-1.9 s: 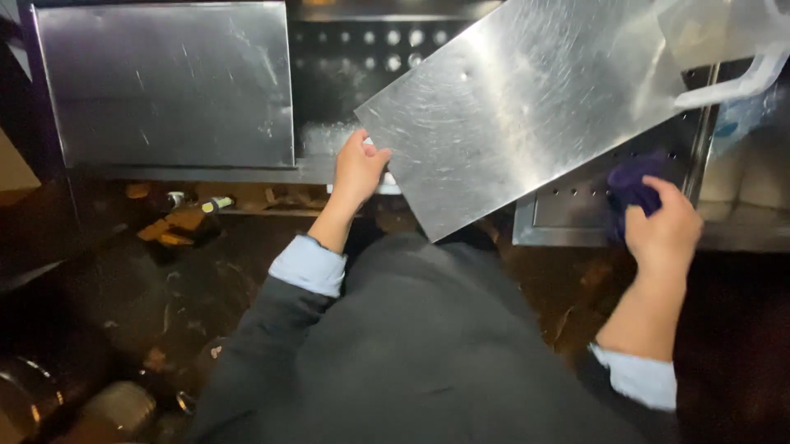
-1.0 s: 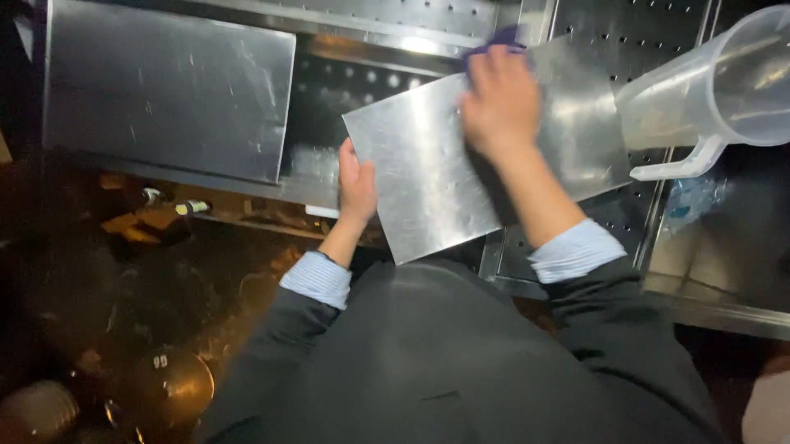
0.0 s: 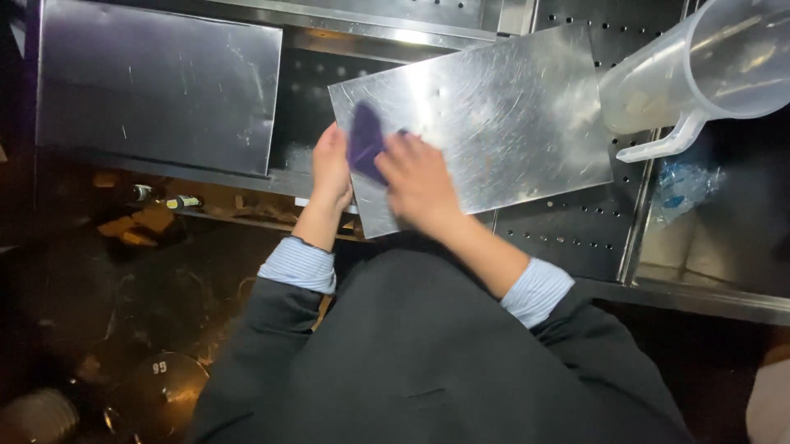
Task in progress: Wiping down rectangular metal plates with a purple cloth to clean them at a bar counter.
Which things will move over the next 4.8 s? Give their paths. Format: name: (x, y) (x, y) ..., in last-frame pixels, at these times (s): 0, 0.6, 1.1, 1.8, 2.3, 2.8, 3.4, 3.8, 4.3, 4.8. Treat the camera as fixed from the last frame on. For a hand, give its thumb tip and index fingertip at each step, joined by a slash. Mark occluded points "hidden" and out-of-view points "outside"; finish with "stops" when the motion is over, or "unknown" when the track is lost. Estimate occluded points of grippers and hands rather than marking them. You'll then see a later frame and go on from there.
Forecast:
rectangular steel plate: (472, 128) (480, 126) (480, 124) (478, 122) (481, 125) (439, 116) (455, 139) (477, 128) (483, 129) (478, 140)
purple cloth: (368, 143) (530, 58) (477, 115) (362, 148) (590, 145) (571, 176) (657, 98) (393, 93) (379, 103) (668, 88)
left hand: (342, 128)/(343, 117) (360, 145)/(357, 129) (359, 144)/(360, 129) (342, 143)/(369, 135) (365, 141)/(351, 137) (332, 141)/(309, 148) (316, 179)/(313, 184) (313, 182)/(309, 187) (313, 182)/(313, 188) (304, 189)/(304, 195)
right hand: (395, 183)/(385, 156) (497, 117)/(513, 84) (478, 174)/(472, 147) (379, 239)/(364, 195) (574, 205)/(571, 166) (577, 209)/(572, 183) (645, 117)/(668, 60) (385, 134)/(372, 120) (389, 122)/(373, 112) (673, 114)/(694, 37)

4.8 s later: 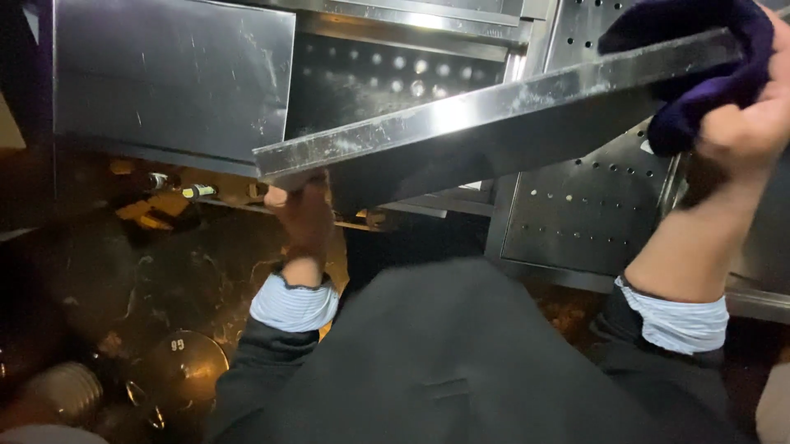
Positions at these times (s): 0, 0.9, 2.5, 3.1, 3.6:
rectangular steel plate: (494, 126) (536, 91) (458, 114) (436, 167) (459, 127)
purple cloth: (704, 68) (548, 180) (650, 87) (481, 248) (401, 248)
left hand: (314, 177)/(314, 184) (481, 178)/(499, 147) (299, 200)/(305, 184) (253, 223)/(228, 161) (307, 281)/(314, 275)
right hand: (708, 97)/(736, 11) (560, 219)/(549, 225) (767, 69)/(680, 35) (470, 263)/(461, 260) (403, 262)/(373, 273)

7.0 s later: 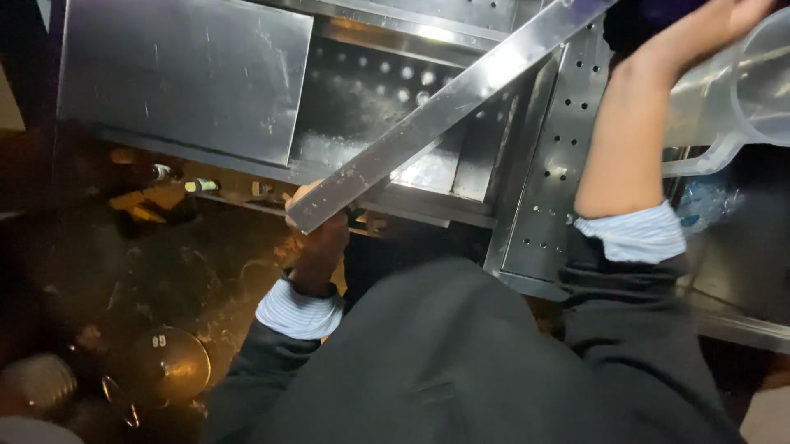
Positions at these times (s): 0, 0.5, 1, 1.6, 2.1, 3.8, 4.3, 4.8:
rectangular steel plate: (457, 105) (456, 104) (402, 105) (447, 99) (471, 94) (465, 98) (464, 105) (469, 105)
purple cloth: (648, 19) (468, 93) (522, 66) (504, 129) (440, 118) hidden (362, 69) (439, 156)
left hand: (321, 191)/(315, 181) (340, 199)/(340, 195) (299, 194)/(285, 171) (317, 106)/(331, 118) (345, 119)/(349, 124) (360, 136)/(322, 124) (338, 149)/(323, 130) (350, 130)/(323, 128)
right hand: outside (450, 109)/(452, 108) (527, 46)/(534, 36) (512, 110)/(516, 100) (405, 157)/(396, 125) unknown

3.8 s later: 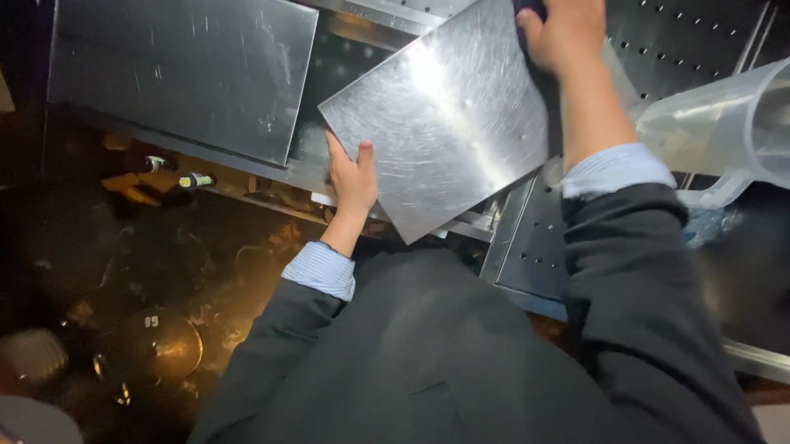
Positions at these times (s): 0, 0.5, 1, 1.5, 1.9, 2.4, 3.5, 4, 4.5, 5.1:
purple cloth: hidden (370, 71) (444, 166) (592, 90) (394, 103) (588, 38) hidden (362, 90) (461, 159) (539, 127)
left hand: (365, 143)/(326, 125) (341, 154)/(326, 130) (355, 134)/(326, 127) (360, 136)/(325, 127) (358, 140)/(322, 121) (371, 135)/(325, 127) (374, 133)/(326, 127) (357, 136)/(334, 126) stops

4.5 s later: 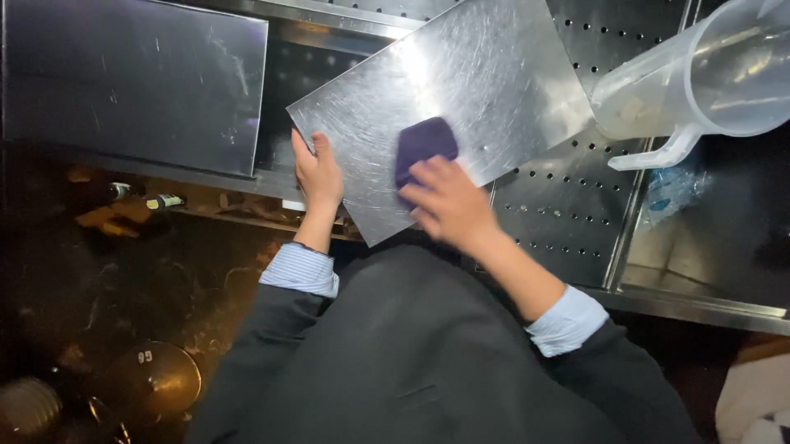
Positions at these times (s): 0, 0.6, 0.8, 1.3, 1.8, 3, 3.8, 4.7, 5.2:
rectangular steel plate: (442, 109) (439, 110) (444, 113) (441, 109) (439, 105) (427, 113) (293, 129) (191, 101) (208, 102)
purple cloth: (426, 150) (496, 111) (377, 174) (498, 87) (410, 90) (536, 69) (548, 185) stops
left hand: (317, 133)/(297, 131) (321, 135)/(296, 131) (319, 135)/(296, 130) (328, 134)/(297, 130) (320, 133)/(290, 133) (319, 134)/(298, 125) (222, 206)/(228, 182) (237, 208)/(253, 193) (226, 183)/(255, 192)
right hand: (418, 205)/(407, 188) (454, 159)/(450, 135) (379, 229)/(360, 209) (500, 129)/(501, 103) (391, 161)/(385, 131) (546, 74)/(546, 52) (358, 214)/(382, 173) (274, 164)/(296, 113) (304, 134)/(311, 96)

